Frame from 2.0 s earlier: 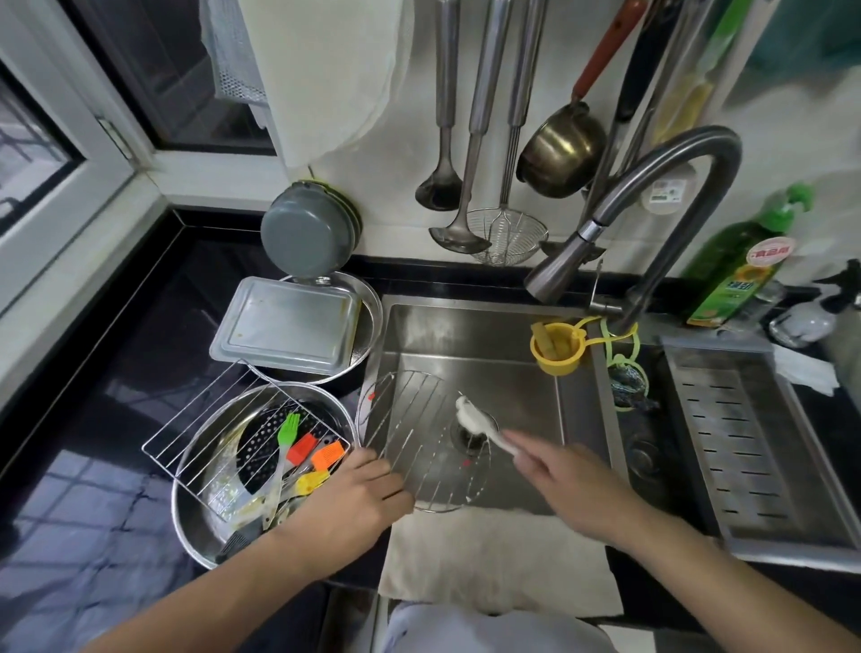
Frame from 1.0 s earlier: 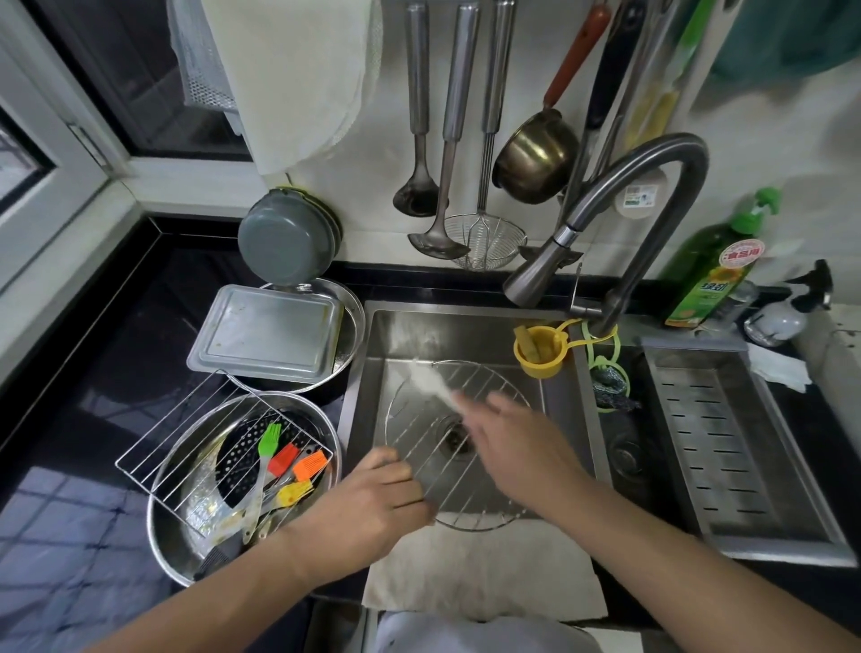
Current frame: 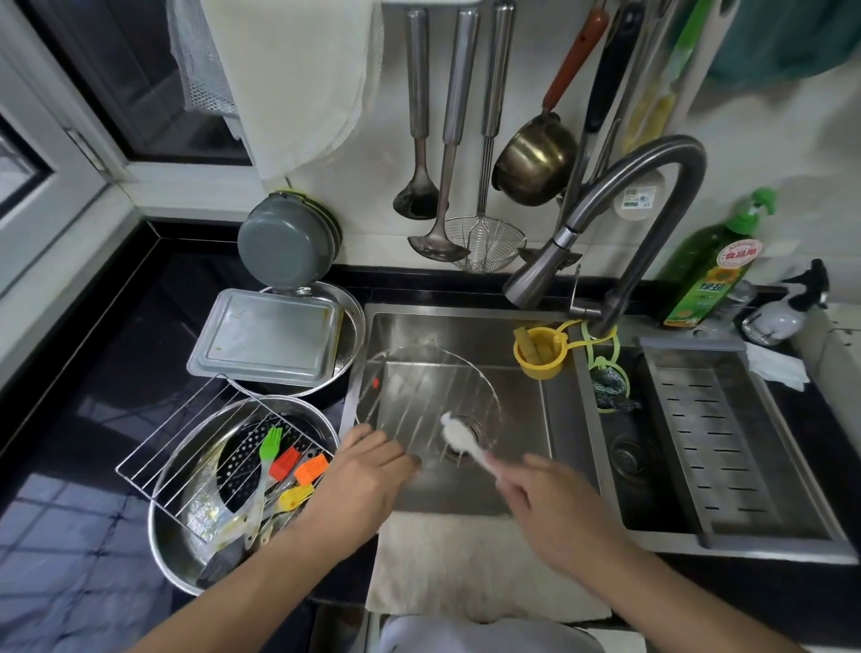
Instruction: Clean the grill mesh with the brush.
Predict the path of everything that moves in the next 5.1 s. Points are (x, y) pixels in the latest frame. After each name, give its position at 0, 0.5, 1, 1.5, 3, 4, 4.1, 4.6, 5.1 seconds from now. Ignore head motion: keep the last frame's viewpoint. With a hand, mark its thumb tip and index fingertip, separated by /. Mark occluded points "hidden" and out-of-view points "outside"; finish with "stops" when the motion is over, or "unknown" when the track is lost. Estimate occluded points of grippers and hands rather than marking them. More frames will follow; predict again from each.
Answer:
round wire grill mesh with orange-tipped legs: (429, 408) (412, 391) (455, 444) (450, 421) (440, 421) (417, 418) (420, 414) (408, 405) (378, 409)
white cleaning brush: (470, 444) (502, 416) (454, 417) (484, 378) (447, 416) (468, 375) (451, 383) (473, 397) (459, 428)
left hand: (397, 465)/(412, 471) (402, 423)/(410, 440) (432, 423)/(441, 429) (395, 447)/(419, 412) (409, 485)/(421, 417) (391, 491)/(404, 415) (393, 489)/(405, 414) (381, 467)/(386, 406) (356, 441)/(356, 398)
right hand: (499, 470)/(480, 436) (524, 444)/(511, 409) (488, 450)/(472, 405) (502, 425)/(494, 383) (479, 461)/(464, 408) (488, 412)/(471, 372) (475, 429)/(456, 379) (493, 436)/(477, 391) (486, 464)/(470, 417)

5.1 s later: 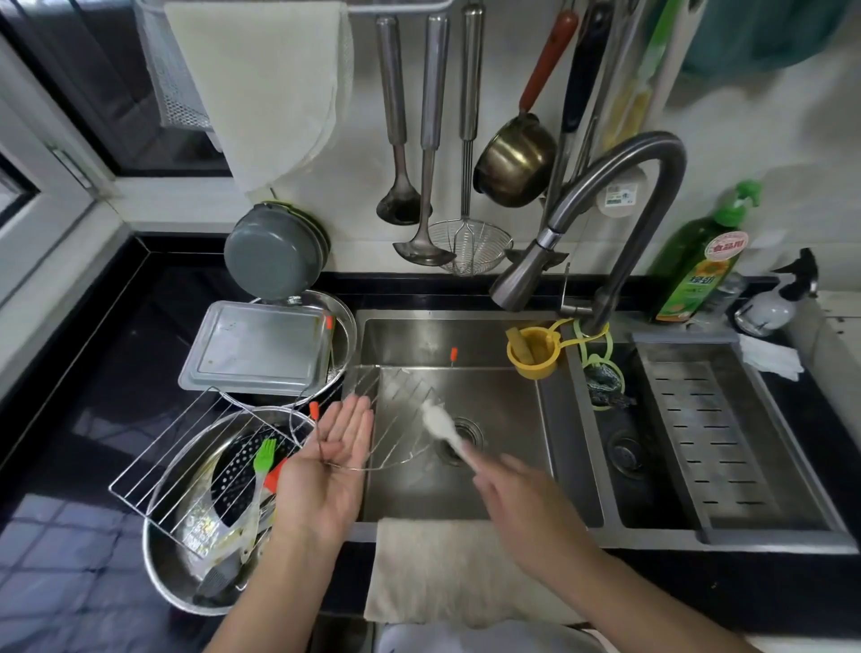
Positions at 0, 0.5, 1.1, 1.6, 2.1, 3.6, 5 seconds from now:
round wire grill mesh with orange-tipped legs: (369, 417) (370, 415) (386, 420) (433, 462) (422, 494) (387, 522) (434, 417)
white cleaning brush: (449, 434) (438, 470) (526, 408) (542, 405) (452, 491) (402, 492) (535, 363)
left hand: (347, 451)/(346, 407) (355, 441)/(331, 412) (406, 437)/(402, 462) (421, 535)/(400, 535) (392, 562)/(404, 554) (382, 597)/(396, 569) (421, 423)/(432, 418)
right hand: (478, 469)/(460, 422) (476, 498)/(451, 468) (549, 446)/(532, 430) (546, 432)/(546, 458) (483, 521)/(457, 478) (432, 508)/(403, 488) (546, 378)/(540, 373)

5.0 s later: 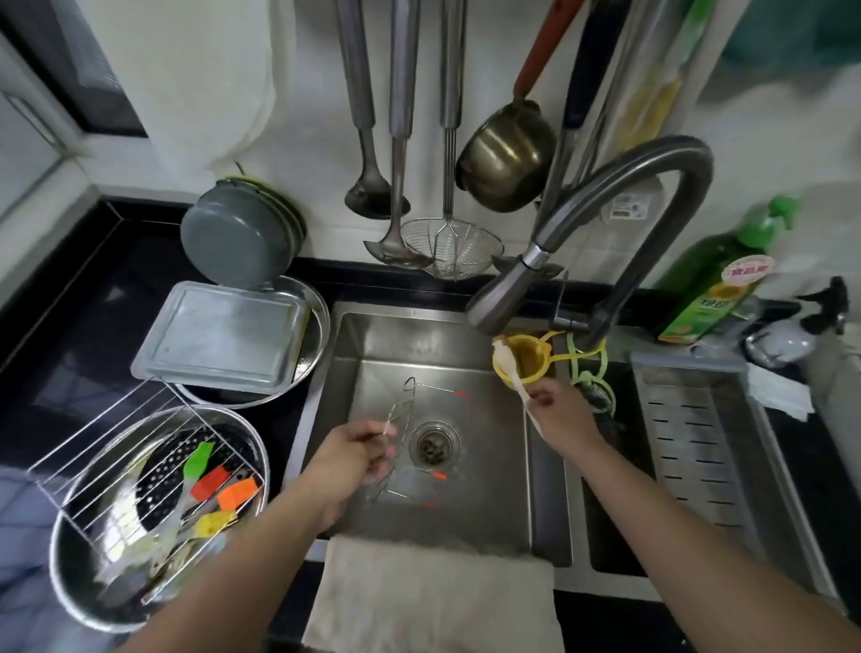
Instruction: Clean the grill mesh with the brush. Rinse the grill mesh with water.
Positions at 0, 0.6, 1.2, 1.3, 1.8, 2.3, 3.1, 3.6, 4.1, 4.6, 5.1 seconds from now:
round wire grill mesh with orange-tipped legs: (397, 438) (82, 409) outside outside (450, 430) (419, 405) (443, 439) (438, 487) (436, 483) (433, 489) (438, 427)
white cleaning brush: (518, 382) (399, 447) (208, 521) (221, 518) stops
pull-out faucet spray head: (503, 295) (503, 295) (503, 295) (503, 295) (503, 295) (503, 293) (476, 379) (503, 389) (480, 396) (500, 408) (491, 394)
left hand: (382, 443)/(395, 438) (30, 483)/(19, 465) outside outside/(22, 439) (426, 415)/(435, 408) (420, 399)/(426, 387) (433, 479)/(441, 483) (397, 504)/(406, 505) (452, 449)/(465, 451) (390, 501)/(398, 509) (396, 449)/(398, 449)
right hand: (528, 401)/(522, 395) (424, 473)/(409, 474) (259, 509)/(228, 486) (330, 468)/(316, 443) (555, 323)/(564, 292) (534, 304)/(538, 260) (468, 368)/(477, 348) (489, 389)/(501, 359) (468, 398)/(480, 363) (484, 410)/(487, 385) (485, 416)/(476, 377)

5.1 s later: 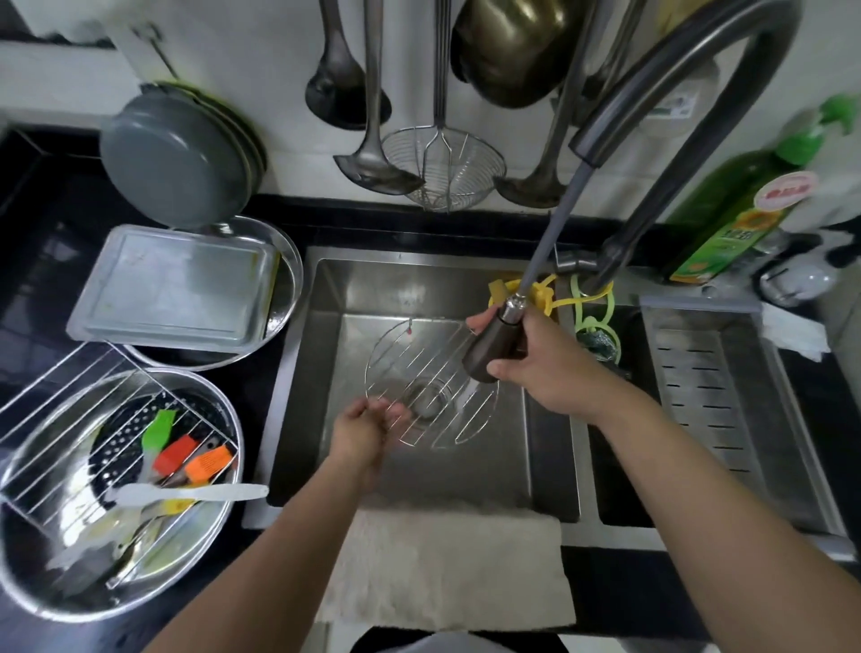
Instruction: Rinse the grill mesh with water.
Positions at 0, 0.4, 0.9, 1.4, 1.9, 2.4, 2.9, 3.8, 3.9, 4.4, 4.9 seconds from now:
round wire grill mesh with orange-tipped legs: (430, 382) (414, 378) (433, 377) (410, 379) (421, 394) (437, 381) (431, 391) (445, 393) (445, 391) (433, 367) (428, 372)
pull-out faucet spray head: (494, 342) (481, 329) (459, 320) (499, 335) (478, 290) (482, 337) (468, 317) (457, 292) (470, 283) (477, 323) (475, 336)
left hand: (384, 408)/(387, 408) (370, 407)/(374, 405) (398, 403)/(399, 393) (371, 410)/(375, 401) (371, 423)/(381, 417) (387, 407)/(398, 402) (380, 412)/(393, 409) (398, 413)/(407, 405) (398, 411)/(407, 403) (392, 402)/(403, 391) (386, 405)/(394, 393)
right hand: (487, 367)/(476, 324) (460, 351)/(472, 313) (435, 332)/(454, 307) (473, 351)/(495, 325) (455, 303)/(477, 278) (459, 361)/(473, 328) (447, 334)/(463, 308) (438, 306)/(454, 284) (442, 297)/(462, 276) (454, 338)/(471, 315) (452, 355)/(468, 326)

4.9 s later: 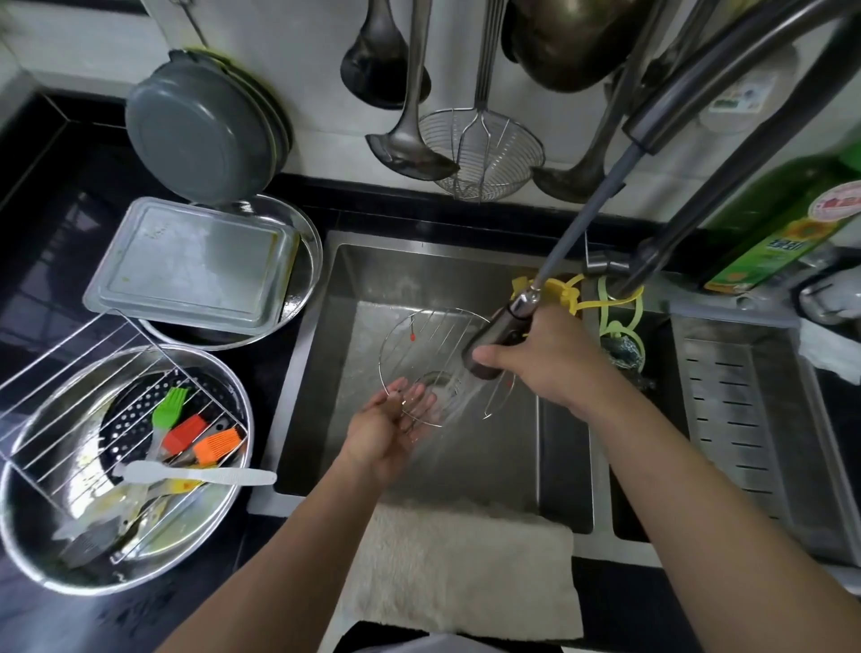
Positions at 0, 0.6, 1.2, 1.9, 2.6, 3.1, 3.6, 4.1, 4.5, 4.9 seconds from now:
round wire grill mesh with orange-tipped legs: (445, 368) (465, 384) (452, 378) (459, 383) (472, 379) (439, 406) (420, 442) (452, 417) (464, 410) (464, 392)
pull-out faucet spray head: (499, 335) (514, 290) (508, 332) (491, 335) (537, 311) (516, 322) (552, 282) (543, 293) (533, 282) (553, 286)
left hand: (400, 399)/(409, 387) (409, 405)/(422, 397) (408, 397)/(418, 392) (414, 401)/(419, 393) (431, 385)/(441, 381) (434, 405)/(452, 406) (412, 480)/(405, 441) (449, 405)/(463, 387) (441, 389)/(463, 376) (431, 373)/(456, 367)
right hand: (475, 353)/(493, 324) (491, 300)/(511, 282) (485, 349)/(501, 318) (468, 355)/(481, 324) (509, 325)/(532, 308) (499, 348)/(507, 319) (526, 307)/(537, 303) (518, 323)/(539, 331) (503, 318)/(518, 323) (519, 319)/(537, 324)

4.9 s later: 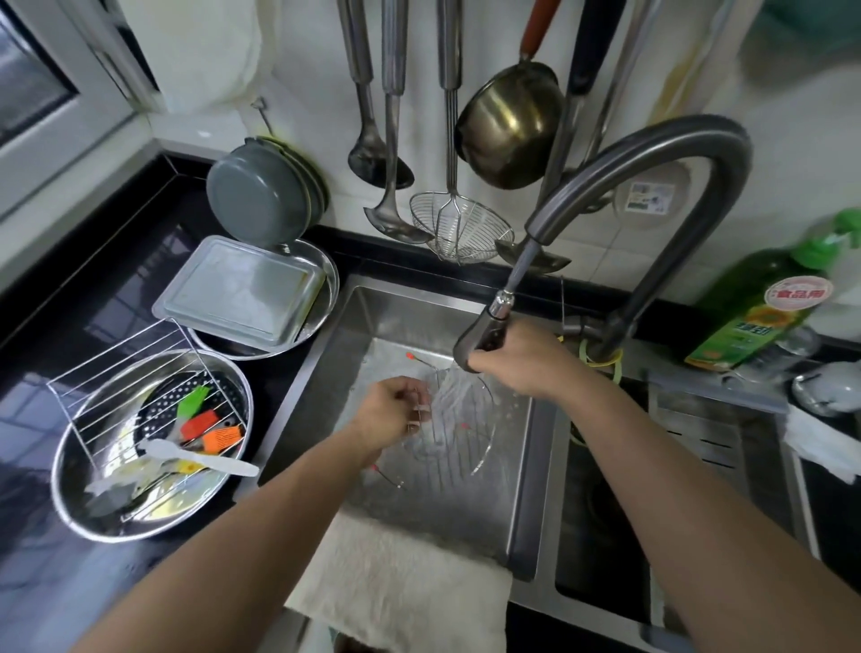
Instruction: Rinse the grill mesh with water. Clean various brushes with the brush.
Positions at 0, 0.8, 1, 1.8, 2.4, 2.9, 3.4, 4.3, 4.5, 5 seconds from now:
round wire grill mesh with orange-tipped legs: (441, 428) (371, 415) (372, 423) (631, 450) (700, 466) (673, 463) stops
white cleaning brush: (199, 459) (199, 459) (199, 459) (199, 459) (199, 459) (199, 459) (221, 454) (271, 447) (279, 447) (311, 441)
pull-out faucet spray head: (482, 335) (496, 288) stops
metal faucet lever handle: (564, 311) (577, 293) (574, 310) stops
green silicone basting brush: (180, 421) (180, 421) (180, 421) (180, 421) (180, 421) (180, 421) (180, 421) (176, 417) (183, 417) (190, 403)
left hand: (405, 403)/(426, 400) (349, 423)/(403, 406) (335, 465)/(380, 438) (635, 500)/(673, 492) (583, 503)/(598, 483) (386, 551)/(400, 460) (62, 601)/(81, 585) (149, 446)/(148, 440) (149, 442)/(152, 442) (165, 450)/(183, 421)
right hand: (462, 361)/(479, 367) (561, 331)/(570, 319) (542, 349)/(543, 335) (832, 613)/(814, 607) (728, 544)/(722, 542) (441, 517)/(453, 461) (249, 489)/(238, 476) (231, 492)/(209, 491) (238, 488)/(222, 488) (276, 486)/(262, 447)

